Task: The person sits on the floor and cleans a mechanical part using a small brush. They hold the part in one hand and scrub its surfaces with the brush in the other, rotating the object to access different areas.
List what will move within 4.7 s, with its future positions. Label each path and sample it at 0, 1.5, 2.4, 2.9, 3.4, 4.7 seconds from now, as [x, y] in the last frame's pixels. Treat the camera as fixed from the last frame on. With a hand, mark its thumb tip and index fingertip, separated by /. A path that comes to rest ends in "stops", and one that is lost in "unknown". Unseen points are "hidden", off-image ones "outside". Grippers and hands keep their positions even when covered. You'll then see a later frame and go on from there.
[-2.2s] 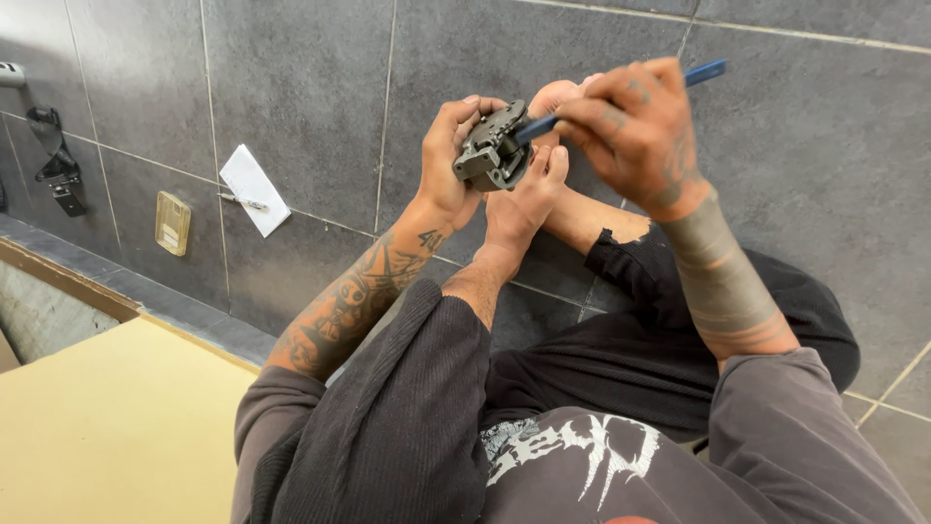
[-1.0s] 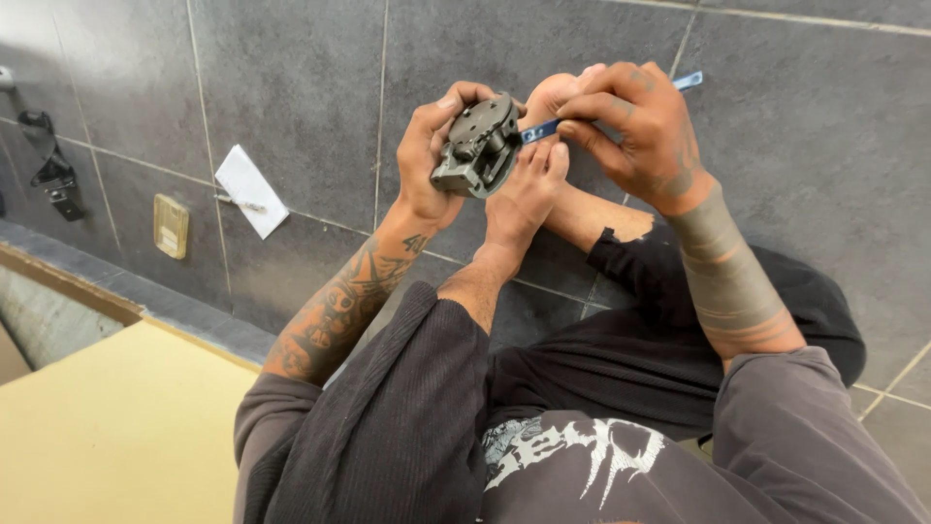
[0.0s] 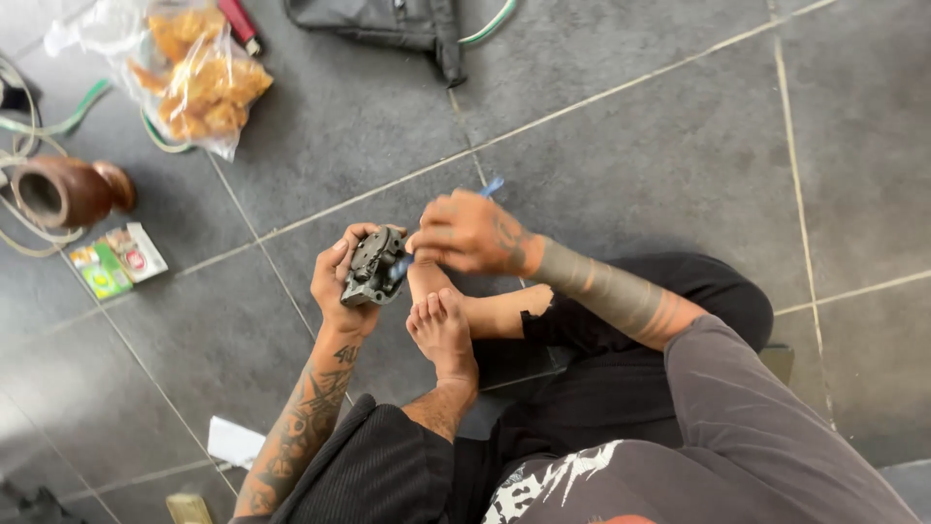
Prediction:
gray metal mechanical part: [374, 266] outside outside outside outside outside
small blue brush: [448, 227] outside outside outside outside outside
left hand: [341, 244]/[375, 236] outside outside outside outside outside
right hand: [417, 253]/[416, 244] outside outside outside outside outside

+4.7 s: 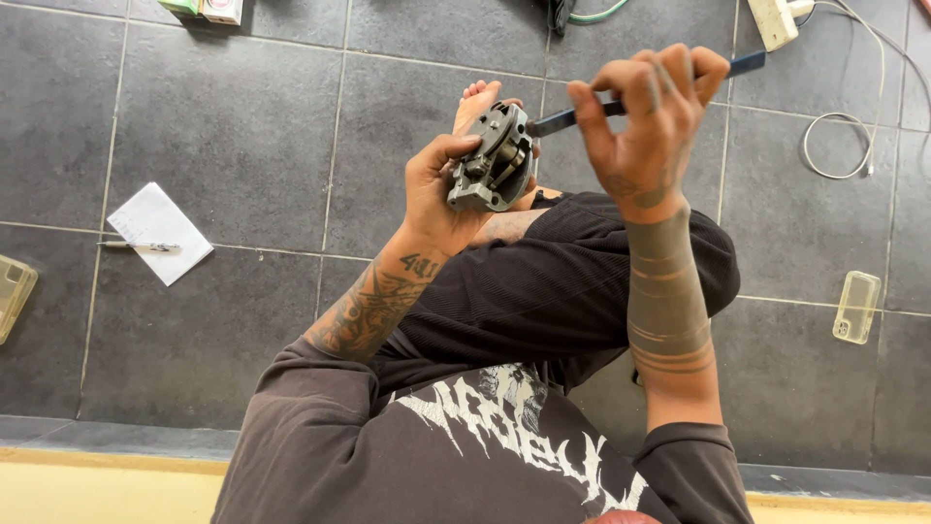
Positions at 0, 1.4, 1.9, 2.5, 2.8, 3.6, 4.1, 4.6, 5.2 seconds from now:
gray metal mechanical part: [492, 159] [492, 166] [487, 168] [491, 184] [496, 182] [497, 179] [489, 172] [497, 182] [468, 139]
small blue brush: [643, 96] [631, 115] [626, 120] [640, 121] [630, 118] [625, 125] [569, 154] [590, 132] [544, 155]
left hand: [478, 136]/[505, 91] [475, 140]/[500, 84] [472, 150]/[512, 107] [473, 159]/[490, 86] [492, 148]/[526, 122] [488, 151]/[531, 137] [482, 147]/[509, 141] [494, 149]/[504, 154] [440, 124]/[472, 81]
right hand: [569, 87]/[596, 94] [568, 102]/[597, 108] [566, 107]/[597, 113] [580, 109]/[610, 118] [556, 109]/[587, 122] [549, 123]/[581, 126] [507, 154]/[533, 156] [516, 142]/[548, 146] [542, 126]/[559, 147]

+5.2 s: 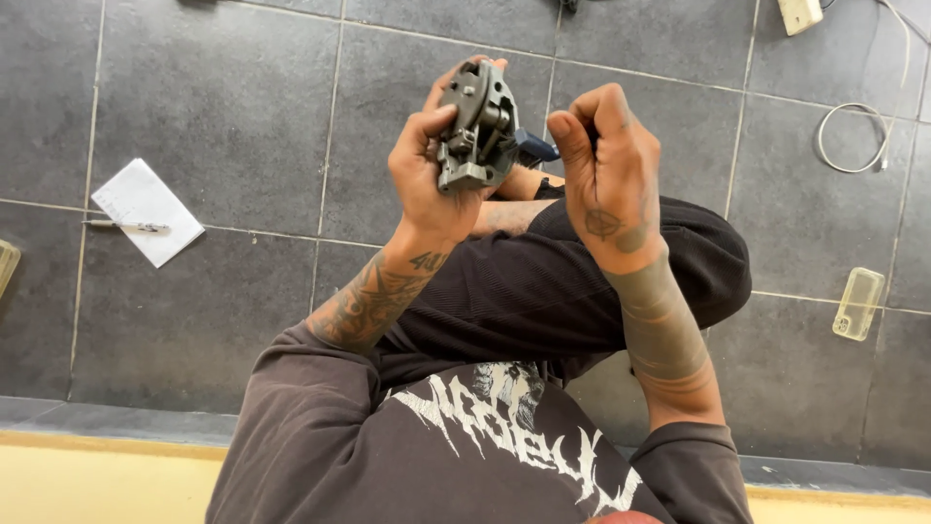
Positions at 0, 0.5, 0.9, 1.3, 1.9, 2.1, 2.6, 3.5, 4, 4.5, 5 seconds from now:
gray metal mechanical part: [476, 127] [444, 106] [444, 106] [445, 110] [479, 117] [489, 130] [486, 153] [482, 149] [482, 158] [479, 163] [477, 164]
small blue brush: [560, 148] [519, 152] [502, 171] [537, 142] [618, 109] [590, 139] [662, 101] [667, 91] [625, 111] [621, 118] [621, 125]
left hand: [447, 110]/[481, 63] [416, 96]/[431, 37] [411, 95]/[428, 31] [410, 100]/[436, 37] [450, 99]/[487, 49] [462, 111]/[508, 61] [463, 128]/[502, 105] [459, 123]/[499, 75] [466, 134]/[518, 91] stops
right hand: [559, 117]/[576, 140] [534, 162]/[518, 136] [515, 179]/[487, 142] [551, 145]/[516, 122] [568, 116]/[553, 111] [559, 143]/[548, 141] [593, 108]/[592, 108] [581, 97]/[582, 99] [571, 116]/[575, 106] [567, 121]/[570, 113] [561, 128]/[562, 123]

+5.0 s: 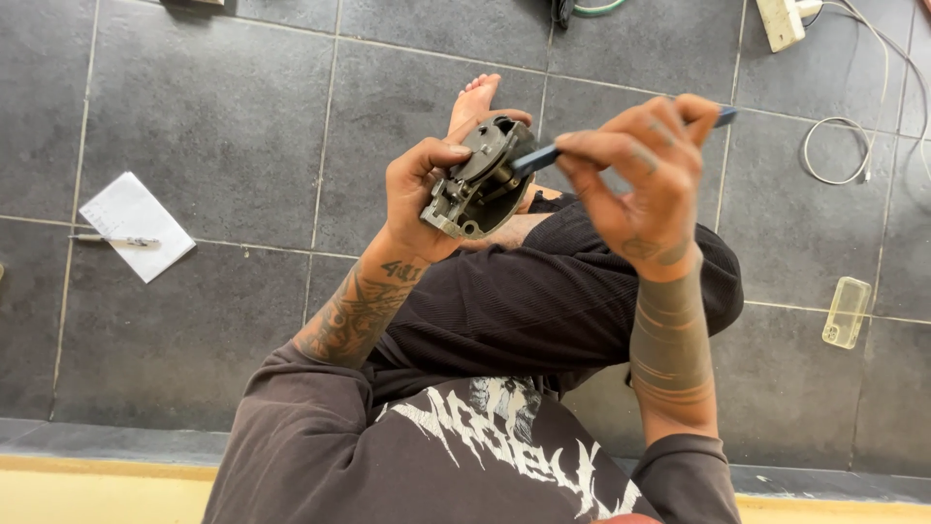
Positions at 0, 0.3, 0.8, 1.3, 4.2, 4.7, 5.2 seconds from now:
gray metal mechanical part: [479, 178] [480, 180] [471, 185] [472, 177] hidden [378, 128] [395, 146]
small blue brush: [623, 141] [616, 147] [609, 143] [628, 129] [594, 138] [572, 144] [568, 145]
left hand: [466, 151]/[515, 107] [463, 152]/[516, 102] [458, 148]/[509, 127] [461, 141]/[509, 134] unknown
right hand: [563, 144]/[564, 139] [561, 146]/[563, 140] [524, 174]/[555, 153] [570, 136]/[566, 142] [538, 163]/[533, 150] [527, 159]/[530, 146] [523, 159]/[526, 142]

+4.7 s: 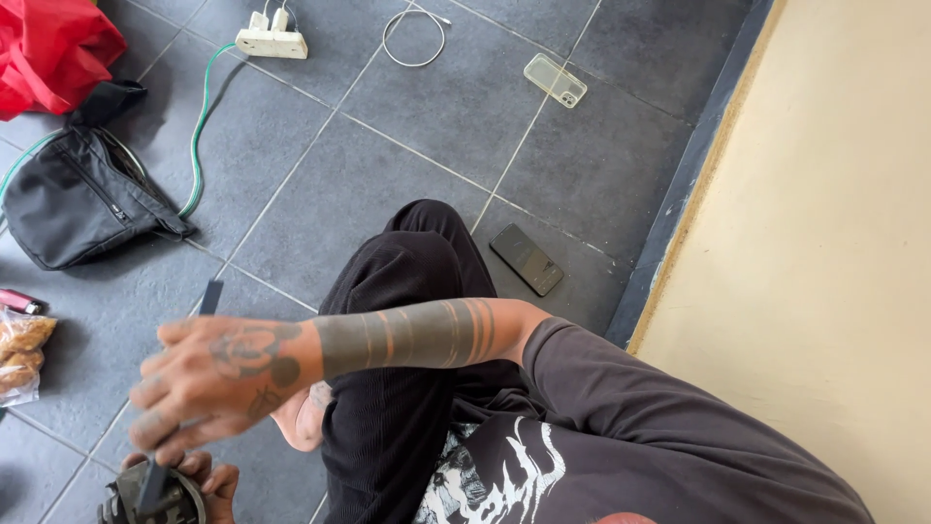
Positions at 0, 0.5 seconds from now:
gray metal mechanical part: [153, 498] [150, 517]
left hand: [133, 474]/[128, 461] [113, 521]/[126, 471]

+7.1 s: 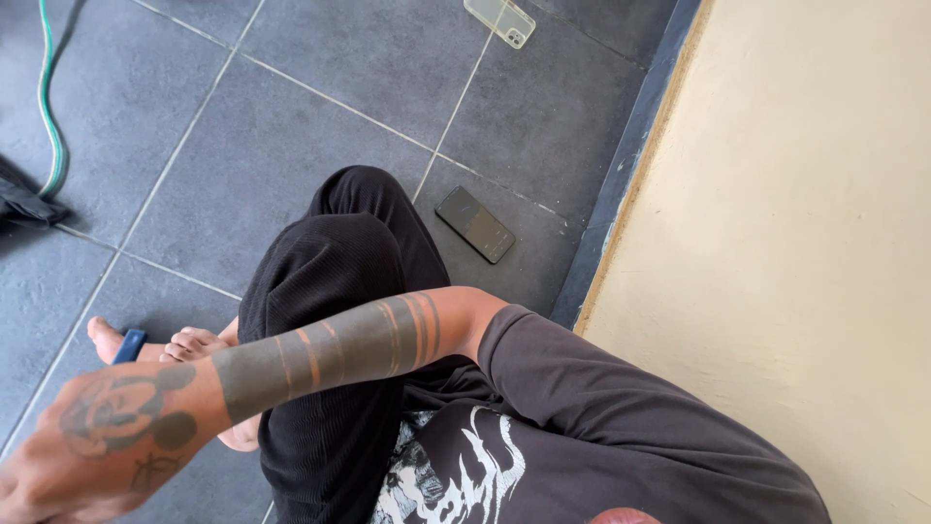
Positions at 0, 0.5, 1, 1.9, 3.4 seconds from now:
small blue brush: [128, 349] [130, 395] [72, 482] [107, 413] [2, 371]
right hand: [165, 356]/[202, 433] [75, 370]/[115, 413] outside [113, 457]/[111, 417] outside

